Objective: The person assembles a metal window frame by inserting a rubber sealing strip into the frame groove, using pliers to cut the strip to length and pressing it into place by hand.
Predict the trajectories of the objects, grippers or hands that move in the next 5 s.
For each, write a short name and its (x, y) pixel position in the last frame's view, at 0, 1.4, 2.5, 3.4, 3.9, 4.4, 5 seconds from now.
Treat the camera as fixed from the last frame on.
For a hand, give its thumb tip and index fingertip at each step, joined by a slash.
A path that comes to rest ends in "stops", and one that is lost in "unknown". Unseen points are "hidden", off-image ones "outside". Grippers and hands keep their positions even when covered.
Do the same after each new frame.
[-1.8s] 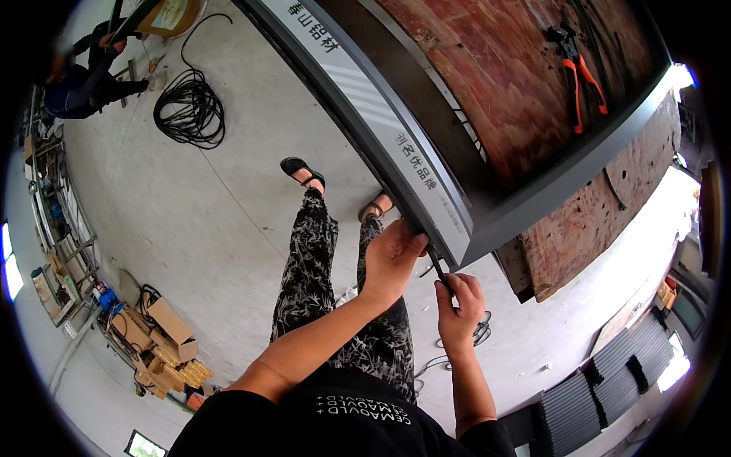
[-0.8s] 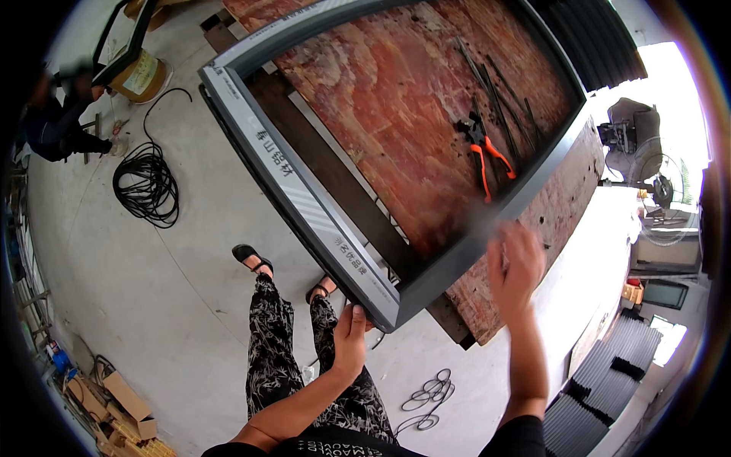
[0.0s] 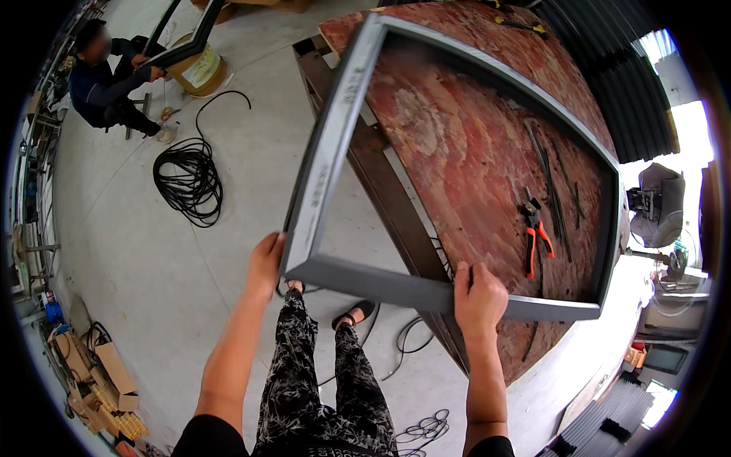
gray metal window frame: (457, 177) (485, 147) (452, 159) stops
orange-handled pliers: (536, 228) (536, 228) (532, 226) (394, 310) (332, 260) stops
black rubber sealing strip: (281, 286) (282, 204) (301, 215) (307, 218) (305, 213) stops
left hand: (281, 234)/(289, 243) (281, 210)/(278, 199) (300, 219)/(299, 220) (300, 220)/(302, 222) (296, 216)/(297, 214) stops
right hand: (467, 264)/(474, 282) (503, 237)/(504, 249) (525, 227)/(542, 214) (380, 328)/(377, 304) (324, 264)/(326, 249) (327, 261)/(331, 240) (324, 262)/(329, 247)

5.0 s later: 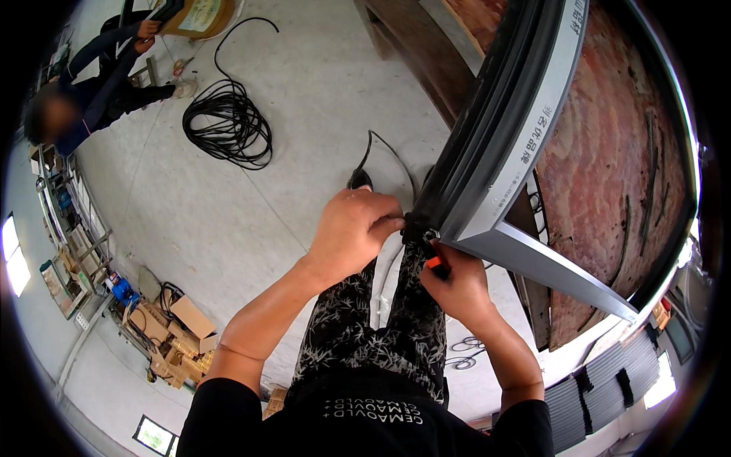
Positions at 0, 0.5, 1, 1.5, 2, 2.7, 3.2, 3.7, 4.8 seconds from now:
gray metal window frame: (573, 143) (573, 143) (573, 143) (573, 143) (573, 143) (573, 143) (573, 143) (573, 143) (601, 128)
orange-handled pliers: (431, 255) (642, 220) (631, 191) stops
black rubber sealing strip: (407, 219) (414, 221) (405, 241) (402, 237) (424, 244) (430, 233) (432, 231) (433, 232) (479, 272)
left hand: (398, 224)/(393, 219) (406, 226)/(405, 210) (409, 222)/(403, 217) (421, 199)/(414, 201) (405, 197)/(412, 200) (410, 223)/(410, 216) (416, 218)/(419, 220) (421, 219)/(425, 217) (433, 215)/(436, 215)
right hand: (429, 269)/(432, 247) (641, 250)/(654, 235) (385, 261)/(386, 251) (395, 260)/(378, 272) (426, 266)/(431, 253) (442, 255)/(443, 241) (448, 243)/(447, 231) (448, 241)/(446, 228) (567, 293)/(599, 267)

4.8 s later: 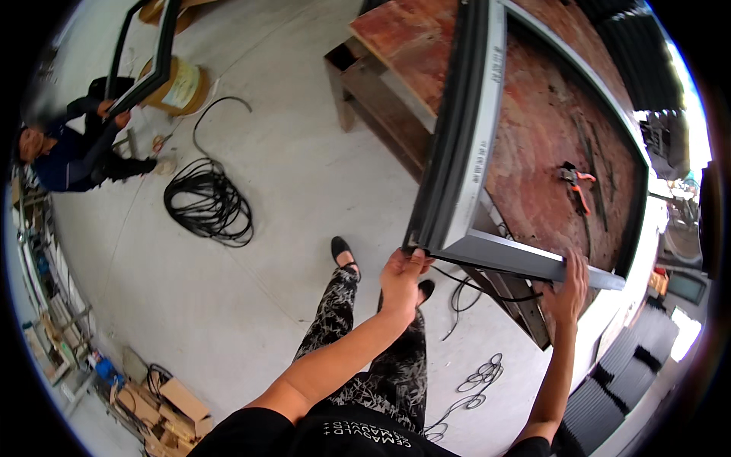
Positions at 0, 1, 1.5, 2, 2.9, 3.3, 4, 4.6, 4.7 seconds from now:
gray metal window frame: (537, 143) (510, 146) (513, 144) (502, 143) (504, 140) (504, 146) stops
black rubber sealing strip: (468, 286) (399, 236) (461, 252) (451, 282) (481, 265) (482, 273) (493, 289) (502, 298) (504, 300)
left hand: (420, 250)/(422, 250) (306, 145)/(311, 146) (308, 145)/(320, 152) (317, 109)/(325, 120) (357, 110)/(361, 117) (385, 139)/(386, 147) (418, 180)/(418, 188) (438, 215)/(436, 219) (447, 224)/(446, 226)
right hand: (549, 283)/(569, 250) (467, 288)/(470, 275) (564, 286)/(565, 279) (541, 302)/(537, 316) (556, 327)/(554, 321) stops

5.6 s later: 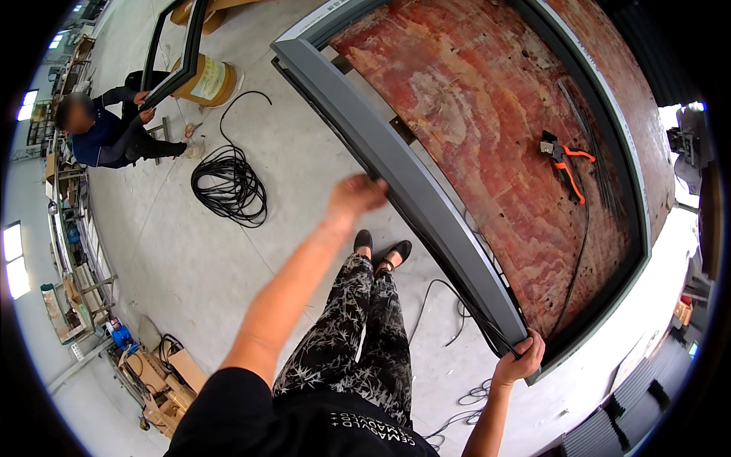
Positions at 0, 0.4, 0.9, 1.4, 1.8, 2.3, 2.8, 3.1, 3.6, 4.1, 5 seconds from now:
gray metal window frame: (480, 131) (483, 131) (496, 144) (517, 179) stops
black rubber sealing strip: (474, 306) (471, 309) (489, 329) (530, 395) (525, 392) (513, 388) (520, 386) (520, 385) (521, 387) (523, 384) (519, 378)
left hand: (383, 184)/(380, 187) (288, 71)/(294, 77) (423, 232)/(429, 238) (424, 230)/(426, 239) (431, 240)/(430, 243) (451, 271)/(452, 274) (465, 291)/(463, 292) (457, 283)/(455, 283) (462, 293)/(459, 291) (481, 322)/(478, 323) (500, 349)/(500, 342)
right hand: (532, 339)/(532, 331) (534, 336)/(533, 330) (530, 336)/(533, 328) (533, 401)/(538, 398) (521, 398)/(523, 395) (512, 402)/(511, 402) (516, 385)/(517, 385) (516, 386)/(519, 383) (514, 386)/(517, 384) (515, 383)/(521, 380) (508, 379)/(515, 377)

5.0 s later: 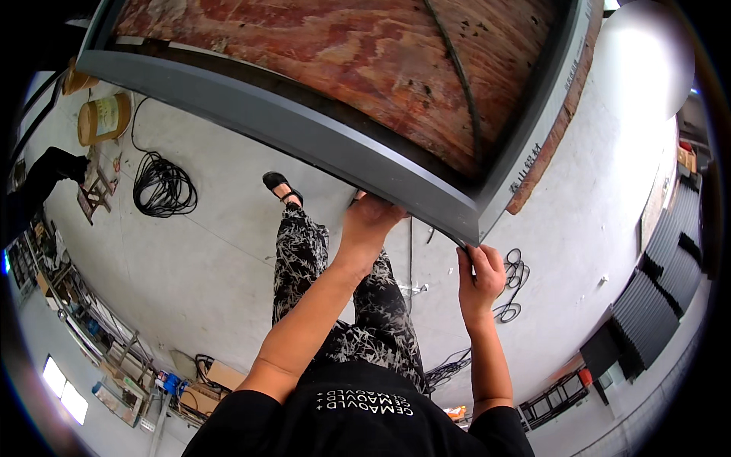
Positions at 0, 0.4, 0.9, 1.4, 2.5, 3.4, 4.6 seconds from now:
gray metal window frame: (365, 46) (365, 46) (365, 46) (318, 4) outside outside outside
orange-handled pliers: outside outside outside outside outside outside (147, 150)
black rubber sealing strip: (457, 241) (455, 241) (463, 248) (463, 248) (201, 165) (173, 123) (196, 170)
left hand: (403, 204)/(403, 194) (422, 222)/(421, 209) (195, 134)/(215, 128) (284, 179)/(302, 175) (169, 145)/(189, 136) (134, 127)/(136, 118) (182, 162)/(186, 163)
right hand: (462, 252)/(470, 247) (462, 252)/(469, 244) (488, 260)/(495, 249) (473, 174)/(501, 185) (245, 89)/(267, 113) outside (141, 193)/(165, 167)

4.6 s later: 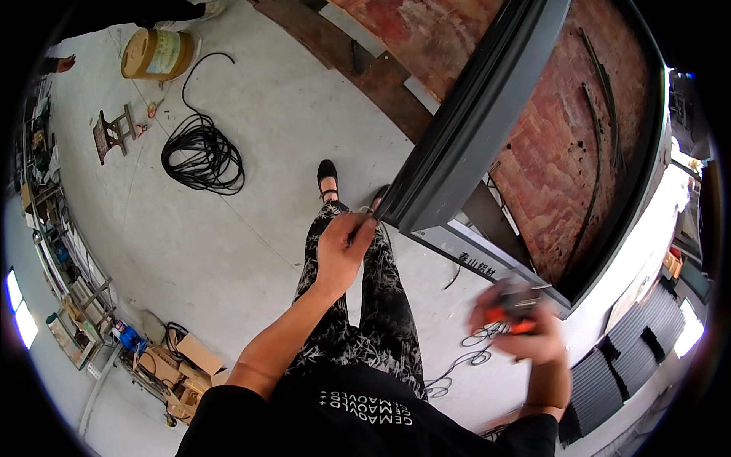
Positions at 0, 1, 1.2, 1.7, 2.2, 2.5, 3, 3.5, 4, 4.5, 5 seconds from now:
orange-handled pliers: (512, 311) (402, 257) (400, 258) (500, 295) (603, 198) stops
black rubber sealing strip: (363, 224) (378, 226) (378, 226) (373, 215) (388, 237) (372, 248) (368, 243) (369, 240) (398, 247) (401, 241) (399, 241)
left hand: (371, 223)/(369, 222) (368, 226)/(369, 225) (369, 226)/(367, 225) (361, 221)/(360, 223) (383, 235)/(384, 239) (379, 179)/(378, 181) (402, 183)/(395, 187) (392, 207)/(379, 207) (379, 217)/(385, 213) (386, 221)/(380, 224) (383, 217)/(376, 223)
right hand: (499, 339)/(488, 307) (398, 265)/(399, 243) (396, 262)/(399, 243) (486, 295)/(495, 270) (373, 281)/(390, 263) (367, 272)/(364, 266) (363, 272)/(355, 265) (361, 271)/(358, 264) (418, 268)/(424, 261) (428, 259)/(431, 251) (427, 255)/(430, 247)

